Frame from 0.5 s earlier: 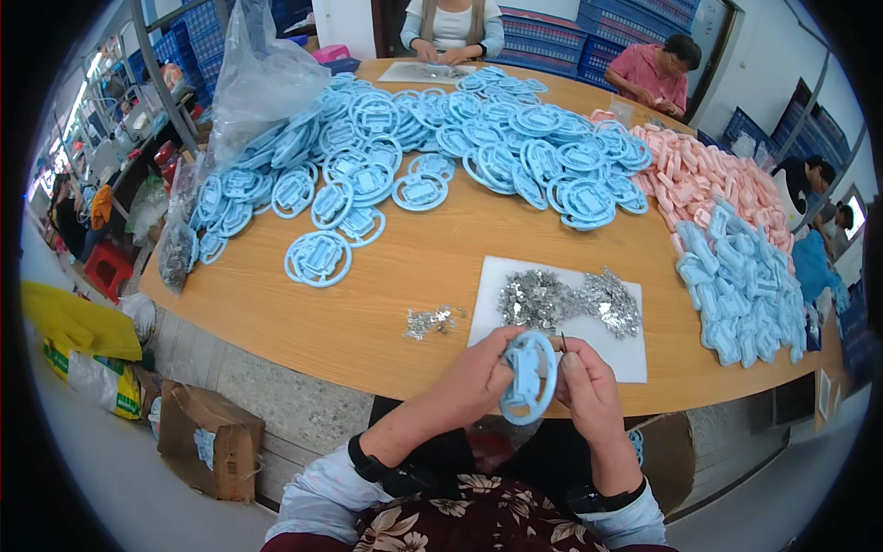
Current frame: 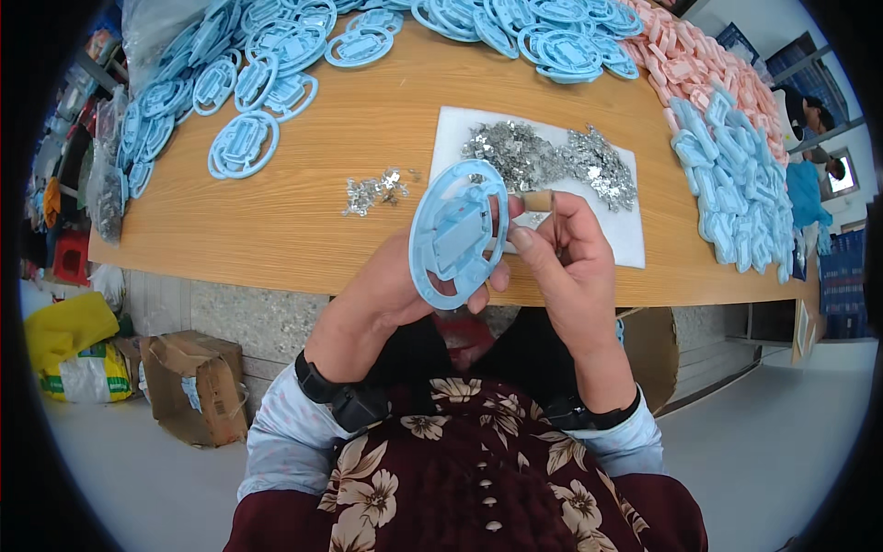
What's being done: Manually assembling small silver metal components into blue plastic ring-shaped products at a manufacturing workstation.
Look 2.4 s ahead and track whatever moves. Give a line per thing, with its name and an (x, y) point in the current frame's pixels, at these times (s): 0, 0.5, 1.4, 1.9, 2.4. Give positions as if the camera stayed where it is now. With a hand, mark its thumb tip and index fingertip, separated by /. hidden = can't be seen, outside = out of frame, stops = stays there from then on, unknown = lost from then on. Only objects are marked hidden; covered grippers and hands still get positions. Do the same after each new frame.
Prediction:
blue plastic ring-shaped part: (459, 233) (461, 241) (481, 308) (449, 278) (448, 267)
thin metal hand tool: (563, 254) (548, 223) (508, 192) (488, 177) hidden
left hand: (469, 207)/(517, 208) (468, 222)/(513, 219) (489, 280)/(500, 255) (436, 227)/(456, 228) (428, 223)/(448, 217)
right hand: (518, 235)/(524, 202) (494, 231)/(502, 202) (525, 284)/(515, 272) (478, 193)/(476, 174) (442, 167)/(450, 162)

